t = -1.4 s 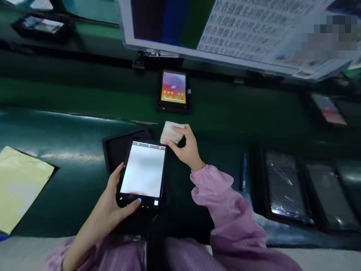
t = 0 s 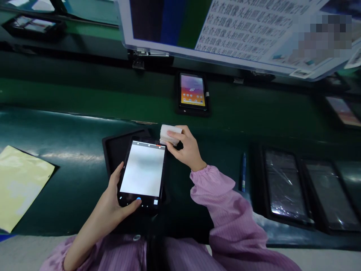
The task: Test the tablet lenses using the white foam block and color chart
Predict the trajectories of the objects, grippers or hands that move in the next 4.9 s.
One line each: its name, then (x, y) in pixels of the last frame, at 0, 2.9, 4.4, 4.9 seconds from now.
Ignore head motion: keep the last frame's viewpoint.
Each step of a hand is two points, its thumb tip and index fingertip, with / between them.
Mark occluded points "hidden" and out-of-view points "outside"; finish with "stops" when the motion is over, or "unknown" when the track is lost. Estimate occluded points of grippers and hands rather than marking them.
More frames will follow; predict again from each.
white foam block: (170, 135) (222, 154) stops
black tablet: (143, 173) (68, 187) (79, 187) (139, 120)
black tablet: (192, 90) (225, 90) (219, 113) (171, 152)
black tablet tray: (125, 157) (103, 180) (83, 190) (135, 128)
black tablet tray: (192, 95) (225, 96) (215, 124) (171, 160)
left hand: (138, 194)/(120, 162) (125, 192)/(103, 166) (123, 205)/(101, 175) (129, 152)/(108, 128)
right hand: (169, 141)/(167, 133) (236, 111)/(244, 110) (233, 149)/(234, 133) (199, 179)/(190, 161)

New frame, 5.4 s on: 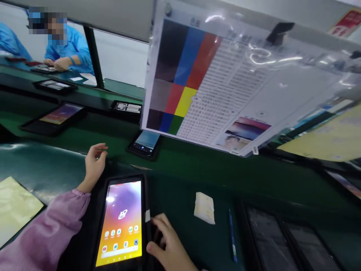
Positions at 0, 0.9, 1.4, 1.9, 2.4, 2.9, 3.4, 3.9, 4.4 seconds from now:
black tablet: (121, 221) (121, 219) (121, 222) (120, 221) (120, 224) (122, 226) (118, 228) (132, 224) (202, 175)
black tablet tray: (121, 227) (118, 230) (117, 235) stops
left hand: (106, 151)/(105, 145) (108, 173)/(109, 179) (111, 177)/(110, 183) (112, 175)/(111, 180) (111, 178)/(111, 182) (114, 181)/(115, 183) (100, 179)/(111, 181) (99, 185)/(108, 162) (168, 233)/(159, 175)
right hand: (147, 245)/(147, 218) (142, 231)/(150, 200) outside/(147, 203) (135, 268)/(143, 205) outside/(139, 208) outside/(140, 209) outside/(145, 203) (160, 209)/(152, 200) (249, 209)/(227, 179)

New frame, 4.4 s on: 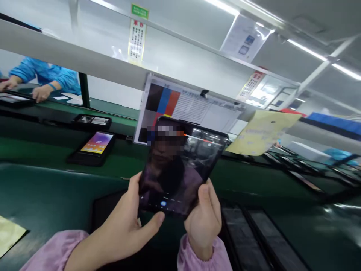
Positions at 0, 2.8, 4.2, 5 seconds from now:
white foam block: (185, 204) (185, 204) (151, 188) (151, 187)
black tablet: (179, 167) (133, 220) (121, 238) (122, 235)
left hand: (161, 207)/(153, 170) (106, 229)/(109, 223) (111, 256)/(99, 222) (114, 265)/(101, 222)
right hand: (204, 181)/(195, 169) (157, 203)/(152, 202) (150, 194)/(153, 185) (149, 195)/(154, 186)

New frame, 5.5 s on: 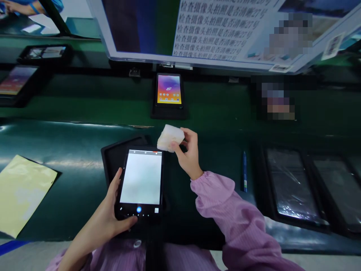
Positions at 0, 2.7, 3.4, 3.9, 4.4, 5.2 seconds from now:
white foam block: (170, 139) (210, 153) stops
black tablet: (142, 181) hidden (110, 91) (127, 91) stops
black tablet: (169, 90) (169, 90) (154, 137) (145, 166) (146, 167) (145, 172)
black tablet tray: (117, 162) hidden (121, 99) (133, 100) stops
black tablet tray: (169, 96) (169, 96) (155, 159) (150, 180) stops
right hand: (171, 142)/(180, 130) (212, 101)/(217, 99) unknown

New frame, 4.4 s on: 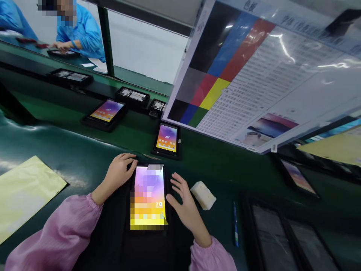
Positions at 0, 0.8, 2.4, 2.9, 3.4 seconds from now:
black tablet: (148, 197) (150, 201) (146, 197) (152, 191) (195, 183)
right hand: (169, 193)/(174, 175) (175, 190)/(173, 176) (170, 196)/(157, 196) (181, 204)/(167, 193) (260, 199)/(225, 170)

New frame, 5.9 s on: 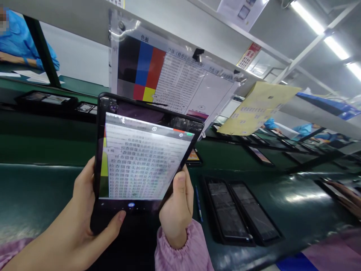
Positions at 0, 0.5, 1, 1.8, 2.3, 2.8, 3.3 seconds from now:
white foam block: hidden hidden hidden (169, 183) (155, 175) (144, 172) (144, 172)
black tablet: (144, 160) (151, 156) (153, 168) (120, 205) (115, 213) stops
right hand: (183, 168)/(173, 154) (183, 165)/(172, 151) (175, 165)/(169, 161) (168, 180)/(176, 172) (157, 176)/(162, 166) (147, 175)/(144, 165) (146, 174)/(143, 166)

